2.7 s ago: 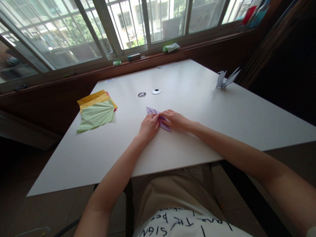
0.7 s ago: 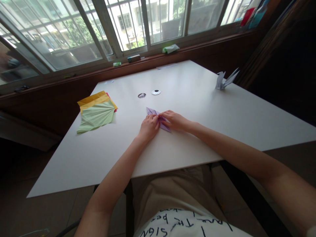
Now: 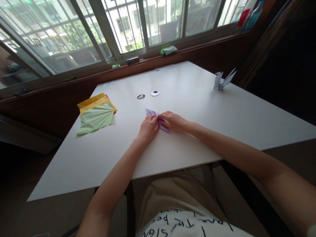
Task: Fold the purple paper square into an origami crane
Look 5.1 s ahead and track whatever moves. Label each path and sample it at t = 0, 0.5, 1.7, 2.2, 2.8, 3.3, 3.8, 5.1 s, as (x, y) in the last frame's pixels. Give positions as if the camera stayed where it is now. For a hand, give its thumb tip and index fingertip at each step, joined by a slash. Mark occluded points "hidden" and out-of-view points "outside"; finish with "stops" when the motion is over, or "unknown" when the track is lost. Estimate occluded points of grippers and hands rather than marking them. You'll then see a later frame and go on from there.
left hand: (158, 123)/(159, 119) (158, 123)/(159, 119) (159, 123)/(159, 119) (159, 123)/(160, 116) (157, 123)/(163, 117) (160, 123)/(163, 118) (157, 122)/(160, 118) (161, 124)/(165, 119)
right hand: (161, 122)/(157, 119) (161, 122)/(157, 118) (161, 120)/(157, 119) (161, 120)/(157, 120) (166, 119)/(161, 120) (164, 120)/(161, 122) (163, 121)/(159, 121) (164, 119)/(164, 118)

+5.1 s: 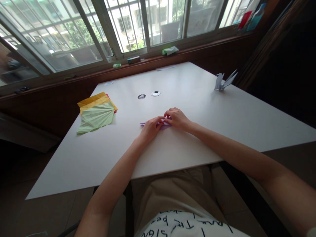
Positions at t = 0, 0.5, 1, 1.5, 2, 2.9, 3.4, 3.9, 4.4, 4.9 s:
purple folded origami paper: (162, 124) (162, 125) (162, 125) (161, 125) (153, 109) (158, 121) (158, 122) (157, 121) stops
left hand: (162, 124)/(166, 120) (162, 123)/(166, 121) (161, 122)/(163, 123) (158, 121)/(160, 117) (149, 113)/(150, 112) (157, 118)/(154, 111) (155, 113)/(156, 115) (155, 117)/(153, 115) stops
right hand: (164, 119)/(164, 118) (164, 119)/(163, 119) (165, 119)/(163, 120) (164, 119)/(162, 121) (167, 111)/(165, 109) (162, 119)/(158, 120) (162, 119)/(157, 120) (164, 115)/(161, 115) stops

